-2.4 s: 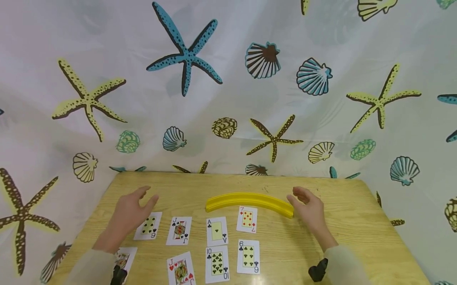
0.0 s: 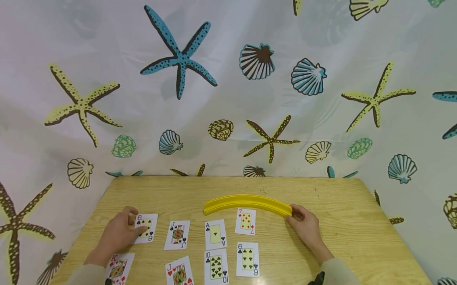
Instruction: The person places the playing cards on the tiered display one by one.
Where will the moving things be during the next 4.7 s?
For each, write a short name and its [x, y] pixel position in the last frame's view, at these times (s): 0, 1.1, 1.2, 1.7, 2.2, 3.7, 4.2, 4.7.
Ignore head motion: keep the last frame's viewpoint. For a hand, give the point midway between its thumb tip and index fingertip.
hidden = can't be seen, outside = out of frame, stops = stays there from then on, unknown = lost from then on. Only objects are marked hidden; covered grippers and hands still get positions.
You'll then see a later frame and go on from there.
six of spades playing card: [145, 228] [169, 198] [174, 197] [197, 193] [223, 192] [262, 191] [271, 193] [276, 194]
left hand: [140, 211] [158, 187] [162, 187] [183, 182] [206, 181] [242, 180] [250, 181] [255, 182]

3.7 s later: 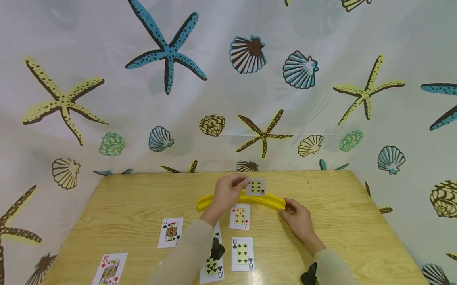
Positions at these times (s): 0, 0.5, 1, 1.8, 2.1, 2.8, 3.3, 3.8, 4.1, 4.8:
six of spades playing card: [256, 187] [265, 188] [269, 189] [273, 191] stops
left hand: [235, 176] [244, 177] [248, 177] [252, 180] [253, 181] [254, 180] [246, 177] [219, 174] [195, 178] [159, 201]

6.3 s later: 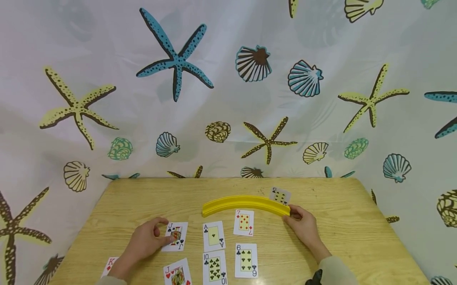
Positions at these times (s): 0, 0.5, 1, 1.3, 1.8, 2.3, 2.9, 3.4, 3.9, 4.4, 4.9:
jack of spades playing card: [175, 237] [174, 236] [173, 235] [174, 227] [185, 215] [204, 210] [226, 206] [242, 207] [260, 208] [269, 207] [274, 204]
left hand: [167, 220] [167, 219] [163, 217] [162, 209] [173, 200] [190, 197] [210, 193] [225, 194] [241, 195] [249, 195] [254, 193]

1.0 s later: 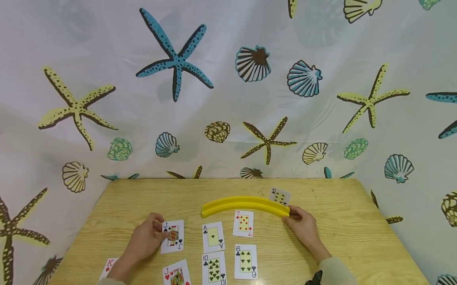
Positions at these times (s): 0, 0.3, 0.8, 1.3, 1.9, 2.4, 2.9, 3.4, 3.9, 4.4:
jack of spades playing card: [173, 236] [174, 228] [184, 215] [204, 211] [226, 206] [242, 207] [260, 208] [268, 207] [274, 205] [277, 205]
left hand: [162, 218] [161, 209] [173, 201] [189, 197] [210, 194] [225, 195] [241, 195] [249, 195] [254, 194] [257, 194]

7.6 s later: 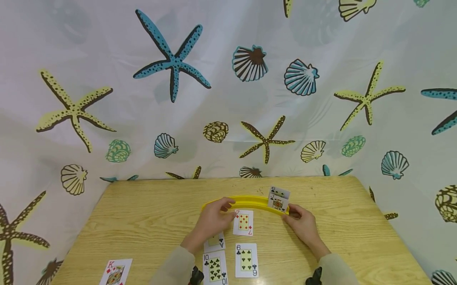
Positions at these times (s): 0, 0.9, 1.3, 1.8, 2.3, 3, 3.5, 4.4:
left hand: [223, 201] [203, 212] [198, 217] stops

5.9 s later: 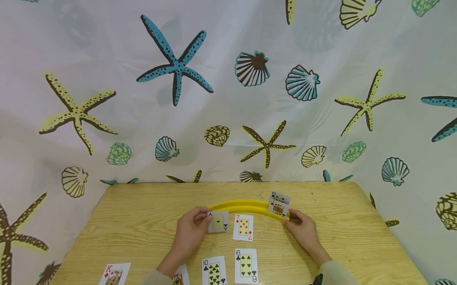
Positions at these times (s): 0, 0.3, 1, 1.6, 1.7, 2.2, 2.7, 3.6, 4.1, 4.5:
ace of clubs playing card: [218, 222] [222, 215] [238, 199] [247, 195] [249, 194] [255, 194] stops
left hand: [203, 207] [207, 202] [220, 188] [229, 184] [230, 183] [236, 183] stops

